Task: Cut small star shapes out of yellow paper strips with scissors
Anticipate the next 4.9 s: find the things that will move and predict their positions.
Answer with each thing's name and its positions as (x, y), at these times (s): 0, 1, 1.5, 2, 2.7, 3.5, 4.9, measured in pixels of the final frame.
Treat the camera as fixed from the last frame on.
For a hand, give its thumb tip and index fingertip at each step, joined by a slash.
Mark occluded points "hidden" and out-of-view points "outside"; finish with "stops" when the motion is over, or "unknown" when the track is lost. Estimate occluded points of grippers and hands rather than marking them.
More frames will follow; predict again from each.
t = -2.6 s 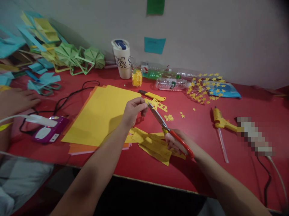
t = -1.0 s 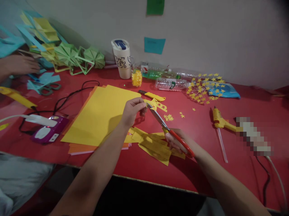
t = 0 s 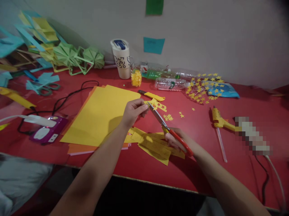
left hand: (150, 106)/(145, 110) (148, 107)/(144, 111) (149, 106)/(145, 111) (150, 107)/(146, 111) (148, 107)/(145, 111) (150, 104)/(147, 108) (144, 104)/(142, 109)

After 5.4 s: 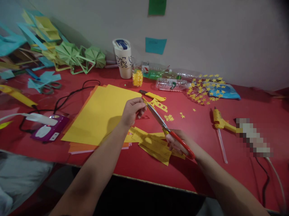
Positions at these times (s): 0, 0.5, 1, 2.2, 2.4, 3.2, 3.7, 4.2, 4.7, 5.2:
red and yellow handled scissors: (168, 130) (168, 130) (167, 130) (167, 129) (167, 129) (167, 129) (177, 120) (189, 113) (193, 111) (191, 112)
yellow paper strip with star cutouts: (146, 101) (147, 101) (148, 101) (152, 103) (152, 104) (152, 105) (154, 121) (167, 133) (172, 110) (160, 107)
left hand: (145, 105)/(142, 109) (145, 105)/(142, 109) (147, 105)/(144, 107) (151, 105)/(147, 111) (151, 105)/(147, 111) (151, 106)/(147, 109) (153, 110)/(149, 112) (167, 123)/(159, 125) (155, 103)/(153, 104) (147, 107)/(148, 104)
right hand: (161, 135)/(169, 142) (160, 135)/(169, 142) (159, 135)/(169, 141) (161, 132)/(167, 141) (161, 132)/(167, 141) (159, 134)/(168, 141) (168, 123)/(171, 133) (177, 113)/(181, 125) (181, 110)/(182, 119) (179, 111)/(183, 119)

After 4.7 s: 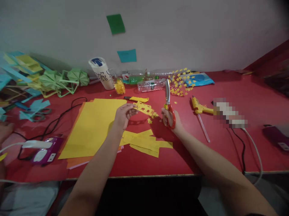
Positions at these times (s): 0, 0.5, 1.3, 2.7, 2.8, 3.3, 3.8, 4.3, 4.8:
red and yellow handled scissors: (169, 105) (168, 106) (170, 106) (156, 118) (156, 118) (153, 116) (152, 121) (152, 123) (151, 123)
yellow paper strip with star cutouts: (145, 110) (141, 109) stops
plain yellow paper strip: hidden hidden (141, 138) (137, 133) (139, 132) (135, 120) (131, 116) (129, 114) (127, 112)
left hand: (134, 107)/(134, 107) (132, 112)/(133, 109) (142, 144)/(143, 139) (146, 129)/(145, 128) (149, 129)/(149, 128) (141, 114)/(141, 115) (135, 109)/(134, 112) (133, 109)/(132, 112) (130, 108)/(128, 113)
right hand: (159, 107)/(163, 114) (158, 108)/(164, 114) (160, 108)/(164, 114) (145, 125)/(156, 127) (145, 126)/(155, 127) (145, 123)/(155, 127) (144, 130)/(157, 130) (143, 132)/(157, 131) (144, 130)/(155, 132)

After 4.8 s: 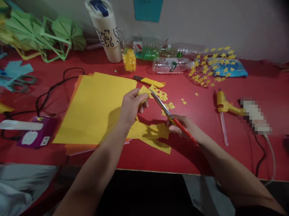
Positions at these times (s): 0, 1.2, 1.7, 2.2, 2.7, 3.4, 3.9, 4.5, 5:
left hand: (147, 94)/(143, 100) (150, 96)/(149, 100) stops
right hand: (165, 127)/(171, 128) (164, 126)/(173, 129) (163, 124)/(172, 130) stops

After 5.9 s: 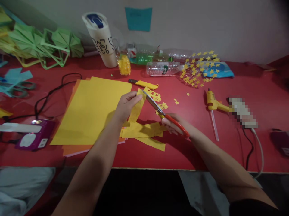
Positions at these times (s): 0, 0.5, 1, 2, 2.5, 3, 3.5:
red and yellow handled scissors: (164, 115) (162, 117) (163, 117) (167, 109) (154, 98) (147, 103) (146, 105)
plain yellow paper strip: (137, 108) (144, 111) (145, 111) (152, 116) (154, 113) (143, 115) (144, 117)
yellow hot glue gun: (214, 104) (214, 104) (214, 104) (214, 104) (214, 104) (205, 99) (195, 95)
left hand: (142, 96)/(134, 104) (143, 98)/(139, 105) (143, 98)/(138, 106) (153, 101)/(152, 104) (156, 94)/(150, 101) (146, 97)/(142, 105) (146, 100)/(142, 107)
right hand: (158, 120)/(167, 125) (158, 120)/(164, 128) (155, 120)/(164, 129) (156, 118)/(167, 120) (169, 110)/(165, 112) unknown

